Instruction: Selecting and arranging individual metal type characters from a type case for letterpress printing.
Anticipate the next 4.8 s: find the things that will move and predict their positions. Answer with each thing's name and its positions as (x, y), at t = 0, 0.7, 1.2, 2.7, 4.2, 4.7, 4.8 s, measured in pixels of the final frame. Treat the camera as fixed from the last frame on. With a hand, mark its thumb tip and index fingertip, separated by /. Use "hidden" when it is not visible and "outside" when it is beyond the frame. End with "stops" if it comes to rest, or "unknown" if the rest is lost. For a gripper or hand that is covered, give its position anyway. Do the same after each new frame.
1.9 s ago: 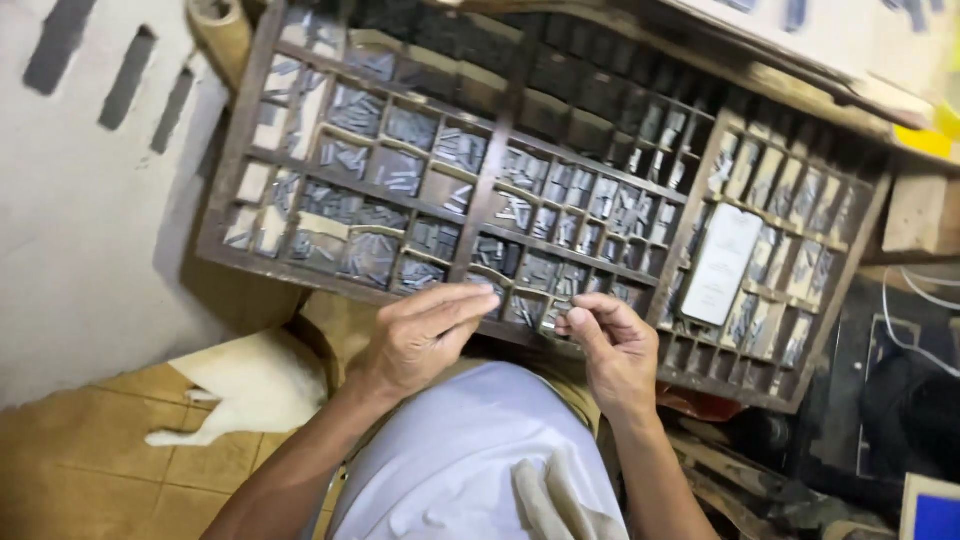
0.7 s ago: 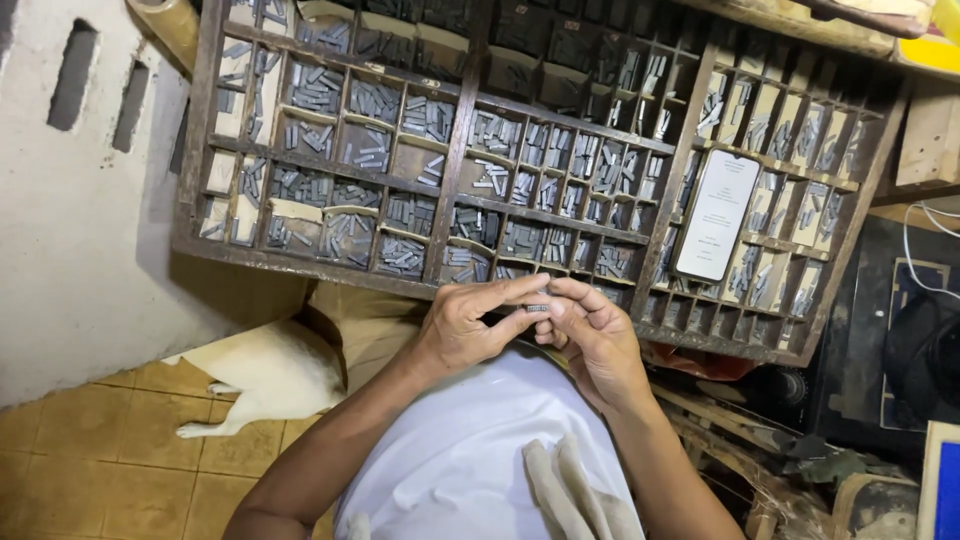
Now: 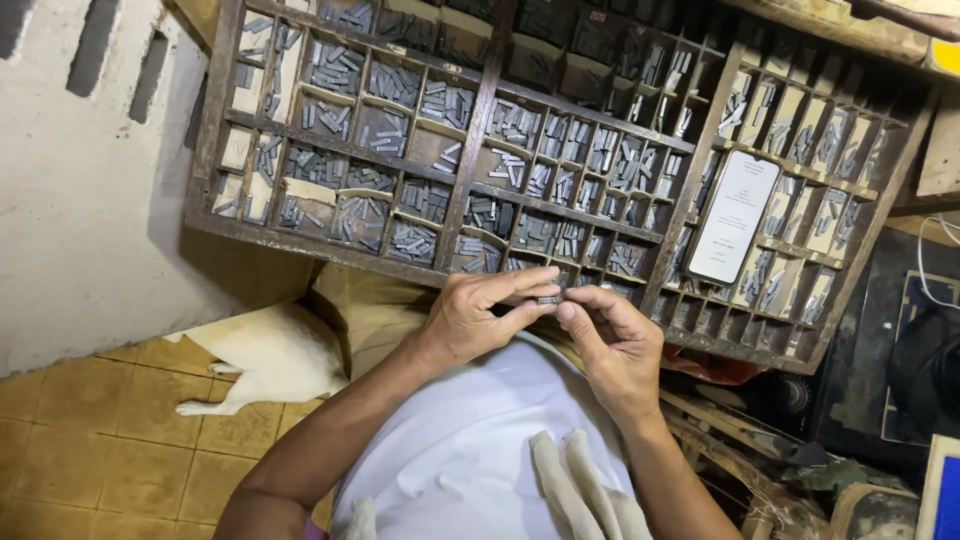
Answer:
small row of metal type characters: (549, 297) (554, 288) hidden outside outside outside outside
left hand: (548, 302)/(560, 266) (563, 337)/(559, 258) (562, 238)/(568, 155) outside outside (625, 116)/(708, 24) (550, 167)/(586, 116)
right hand: (563, 305)/(569, 288) (548, 293)/(561, 300) (682, 190)/(688, 202) outside outside (886, 133)/(896, 84) (796, 215)/(788, 195)

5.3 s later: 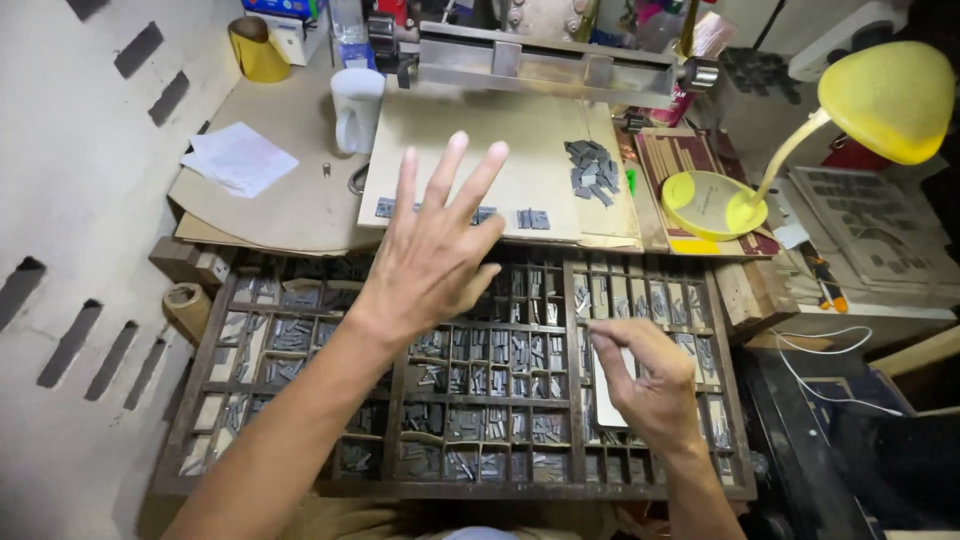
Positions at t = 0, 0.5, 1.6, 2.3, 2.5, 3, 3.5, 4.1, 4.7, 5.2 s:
left hand: (494, 271)/(483, 234) (490, 245)/(487, 240) (332, 413)/(323, 394) (312, 421)/(317, 399) (314, 424)/(320, 402) (325, 422)/(324, 419) stops
right hand: (596, 341)/(590, 329) (567, 238)/(553, 227) (651, 399)/(646, 379) (653, 396)/(643, 379) (662, 394)/(648, 378) (663, 392)/(650, 380) (634, 395)/(634, 372) (643, 393)/(638, 374) (673, 389)/(656, 376) (675, 387)/(656, 376)

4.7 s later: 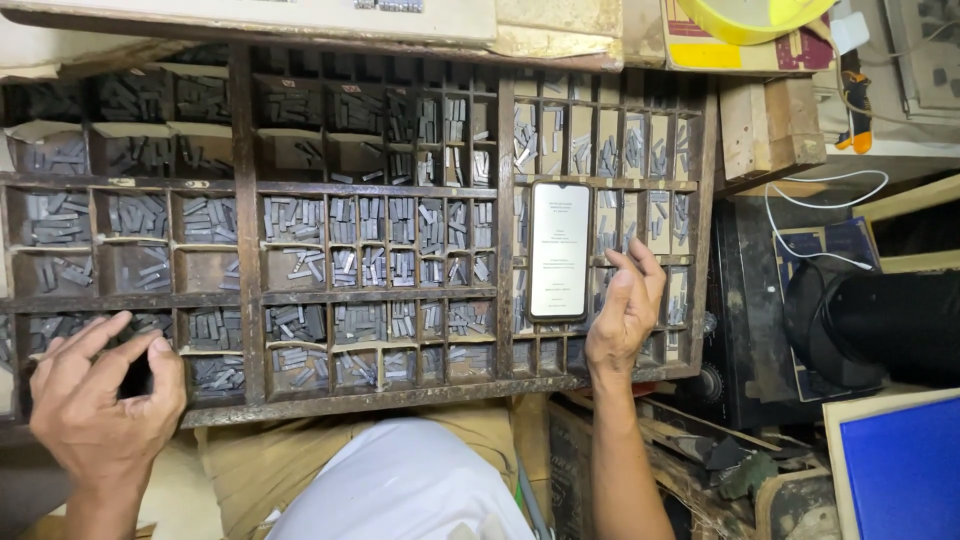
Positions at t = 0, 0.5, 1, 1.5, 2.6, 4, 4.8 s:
left hand: (150, 339)/(148, 331) (150, 340)/(146, 331) (149, 339)/(148, 331) (149, 339)/(148, 333) (150, 339)/(151, 332) (137, 382)/(151, 335) (53, 392)/(75, 333)

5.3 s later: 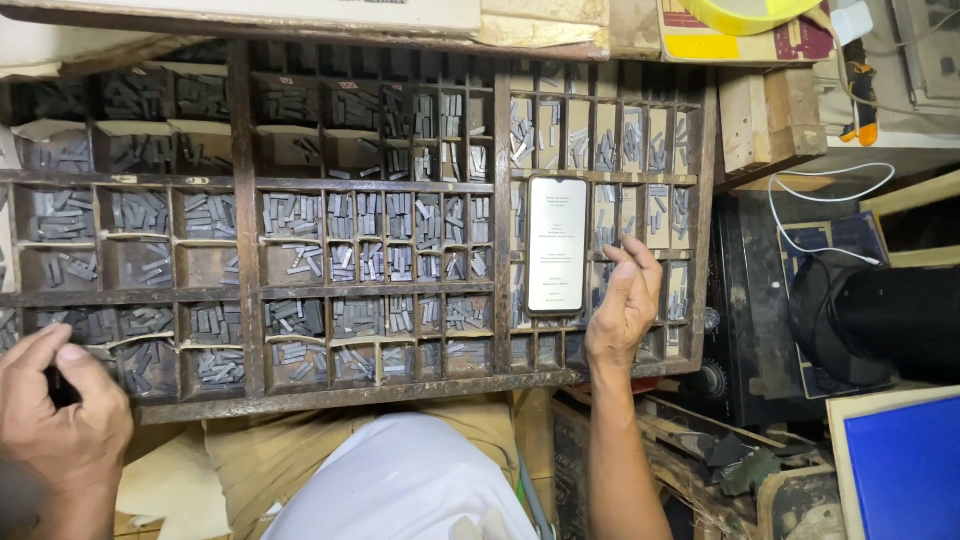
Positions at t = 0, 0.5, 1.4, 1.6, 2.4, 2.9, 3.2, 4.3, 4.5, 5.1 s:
left hand: (56, 350)/(60, 327) (52, 338)/(59, 335) (68, 333)/(66, 354) stops
right hand: (628, 268)/(607, 249) (629, 268)/(606, 249) (628, 268)/(606, 249) (628, 269)/(605, 249) (627, 269)/(604, 250) (613, 266)/(598, 246) (520, 250)/(551, 200) (636, 289)/(637, 268) stops

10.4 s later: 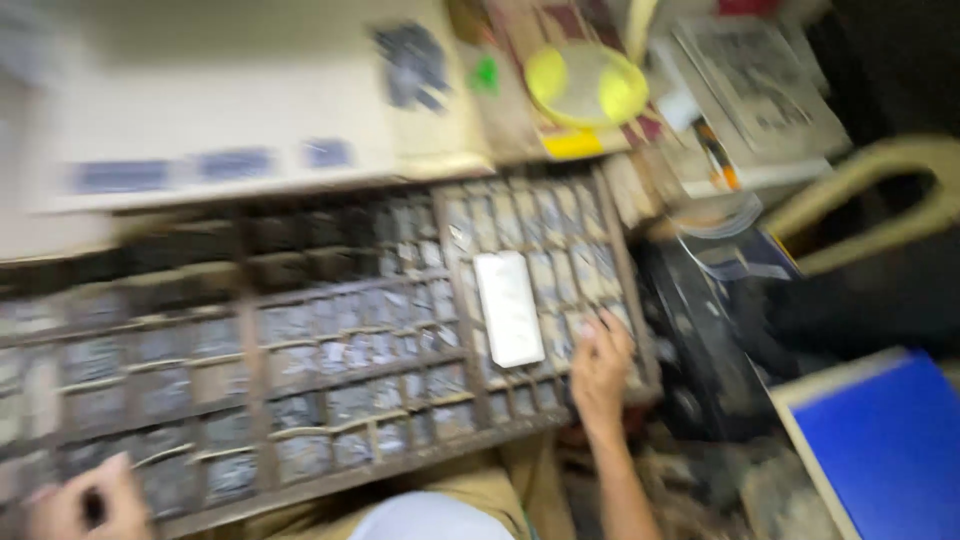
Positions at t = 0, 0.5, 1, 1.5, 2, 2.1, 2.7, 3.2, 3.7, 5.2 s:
pile of dark metal spacers: (410, 64) (410, 64) (403, 66) (418, 77) (426, 92) (426, 96) (454, 190) (459, 222) (444, 232) hidden
single dark metal spacer: hidden hidden hidden (356, 44) (356, 44) (356, 44) (356, 44) (356, 44) (411, 165) hidden
left hand: (109, 454)/(102, 478) (92, 440)/(82, 449) (200, 396)/(200, 391) (406, 199)/(430, 179) (430, 163)/(445, 132) (421, 153)/(439, 121) (435, 171)/(457, 157) (428, 194)/(443, 181) (410, 202)/(430, 187) (431, 217)/(434, 199)
right hand: (589, 334)/(586, 316) (580, 315)/(582, 296) (365, 93)/(344, 9) (390, 96)/(374, 62) (379, 81)/(373, 76) (385, 95)/(384, 91) (425, 198)/(406, 200) (384, 48)/(366, 22) (431, 174)/(403, 140) (479, 99)/(487, 97)

